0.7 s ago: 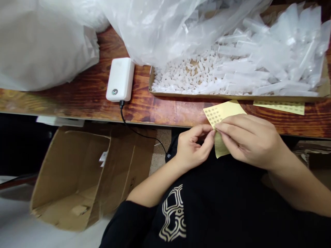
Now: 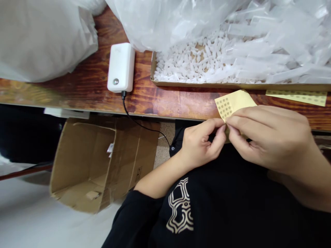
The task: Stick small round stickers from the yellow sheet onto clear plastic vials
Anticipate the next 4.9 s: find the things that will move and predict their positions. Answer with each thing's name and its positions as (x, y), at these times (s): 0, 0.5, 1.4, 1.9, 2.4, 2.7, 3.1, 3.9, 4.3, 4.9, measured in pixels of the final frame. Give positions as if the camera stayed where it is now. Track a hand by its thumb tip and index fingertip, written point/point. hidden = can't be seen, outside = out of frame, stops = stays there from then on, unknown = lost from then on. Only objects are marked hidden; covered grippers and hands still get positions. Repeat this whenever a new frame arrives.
yellow sticker sheet: (237, 116) (236, 128) (245, 120) (251, 113) (253, 113) (255, 113) (255, 112) (256, 112) (256, 113) (252, 114)
left hand: (223, 128)/(228, 128) (228, 127)/(223, 131) (224, 126)/(221, 130) (228, 129)/(227, 132) (234, 129)/(227, 133) (242, 131)/(231, 133) (239, 129)/(233, 132) (244, 129)/(233, 131) (246, 129)/(233, 131) (231, 86)/(230, 86)
right hand: (232, 127)/(231, 136) (232, 129)/(225, 132) (239, 112)/(234, 107) (242, 132)/(234, 136) (241, 133)/(233, 136) (246, 131)/(235, 135) (246, 132)/(238, 136) (244, 131)/(236, 136) (247, 126)/(241, 129) (253, 117)/(249, 120)

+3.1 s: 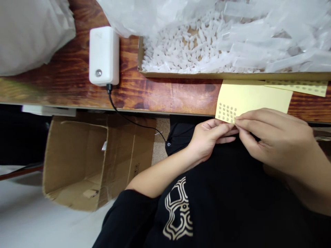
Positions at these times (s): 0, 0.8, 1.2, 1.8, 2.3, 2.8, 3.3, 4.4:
yellow sticker sheet: (253, 105) (254, 104) (254, 105) (248, 107) (247, 108) (265, 107) stops
clear plastic vial: hidden hidden hidden hidden hidden (237, 87) (238, 133) (241, 132)
left hand: (236, 123)/(230, 127) (242, 123)/(229, 126) (243, 123)/(230, 126) (227, 76)/(227, 76) (245, 46)/(255, 21) (252, 60)/(231, 58) (262, 115)/(251, 93) (250, 117)/(238, 98)
right hand: (243, 127)/(235, 131) (241, 125)/(233, 130) (244, 120)/(238, 123) (251, 110)/(247, 114) (254, 106)/(250, 108) (304, 109)/(308, 106) (251, 141)/(246, 140) (246, 149)/(237, 151)

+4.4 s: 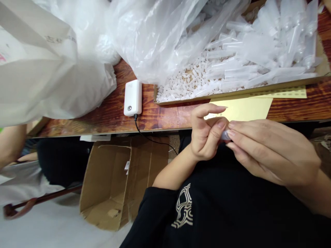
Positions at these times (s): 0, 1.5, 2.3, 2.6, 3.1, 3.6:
clear plastic vial: (224, 134) outside stops
left hand: (226, 123)/(221, 111) (222, 126)/(222, 129) (229, 124)/(225, 128) (234, 124)/(230, 127) stops
right hand: (232, 147)/(222, 148) (300, 93)/(328, 76) (237, 125)/(231, 122) (236, 126)/(233, 132) (235, 124)/(237, 132) (237, 121)/(237, 126)

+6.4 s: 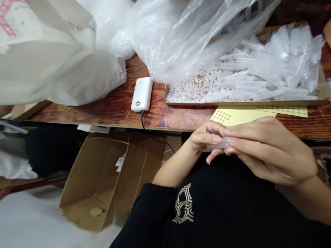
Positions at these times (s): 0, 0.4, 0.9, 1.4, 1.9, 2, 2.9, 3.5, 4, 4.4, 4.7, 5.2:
yellow sticker sheet: (243, 120) (243, 120) (243, 120) (243, 120) (247, 122) (248, 123) (250, 122) (251, 123) (251, 122) (246, 122) (244, 118) (244, 121)
clear plastic vial: (219, 143) (223, 151) (244, 158) (327, 100) stops
left hand: (221, 139)/(222, 145) (224, 146)/(227, 153) (245, 158)/(245, 158) (234, 131)/(231, 133) (228, 133)/(226, 137) (230, 134)/(227, 138) (237, 135)/(234, 137) (239, 140)/(240, 138) (241, 139)/(238, 140) (233, 132)/(227, 138) (219, 99)/(223, 95) (227, 75)/(227, 60)
right hand: (236, 150)/(225, 150) (239, 153)/(236, 157) (278, 165)/(270, 160) (278, 127)/(272, 113) (255, 137)/(245, 129) (257, 137)/(247, 130) (241, 138)/(237, 140) (245, 139)/(239, 141) (243, 139)/(241, 142) (246, 133)/(240, 135) (239, 129)/(234, 128) (249, 124)/(247, 121)

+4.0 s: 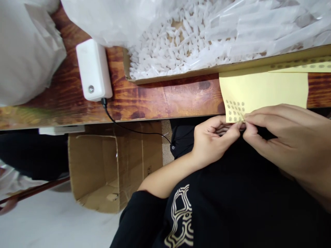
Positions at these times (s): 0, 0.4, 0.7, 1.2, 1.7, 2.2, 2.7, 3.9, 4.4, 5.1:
yellow sticker sheet: (264, 96) (257, 96) (253, 90) (255, 96) (264, 93) (264, 93) (264, 93) (264, 93) (258, 89) (279, 93)
clear plastic vial: hidden hidden hidden hidden (222, 101) (228, 131) (229, 133) hidden outside outside
left hand: (247, 124)/(242, 124) (235, 116)/(226, 123) (211, 59)/(217, 50) outside unknown
right hand: (249, 122)/(246, 127) (254, 113)/(245, 117) (243, 108)/(236, 108) (261, 99)/(261, 95) unknown

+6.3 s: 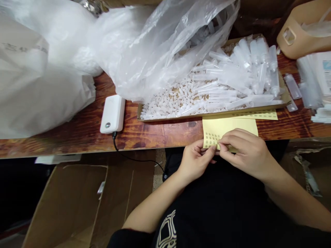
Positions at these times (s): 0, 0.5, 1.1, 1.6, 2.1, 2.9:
yellow sticker sheet: (230, 134) (227, 137) (227, 138) (220, 138) (221, 137) (235, 147)
left hand: (224, 148)/(218, 151) (219, 147)/(217, 149) (221, 148)/(216, 152) (204, 139)/(199, 149) (190, 110)/(197, 103) (212, 115)/(215, 131)
right hand: (222, 144)/(219, 150) (220, 147)/(215, 149) (217, 147)/(215, 151) (237, 144)/(231, 147) (235, 141)/(230, 142) (244, 147)/(243, 150)

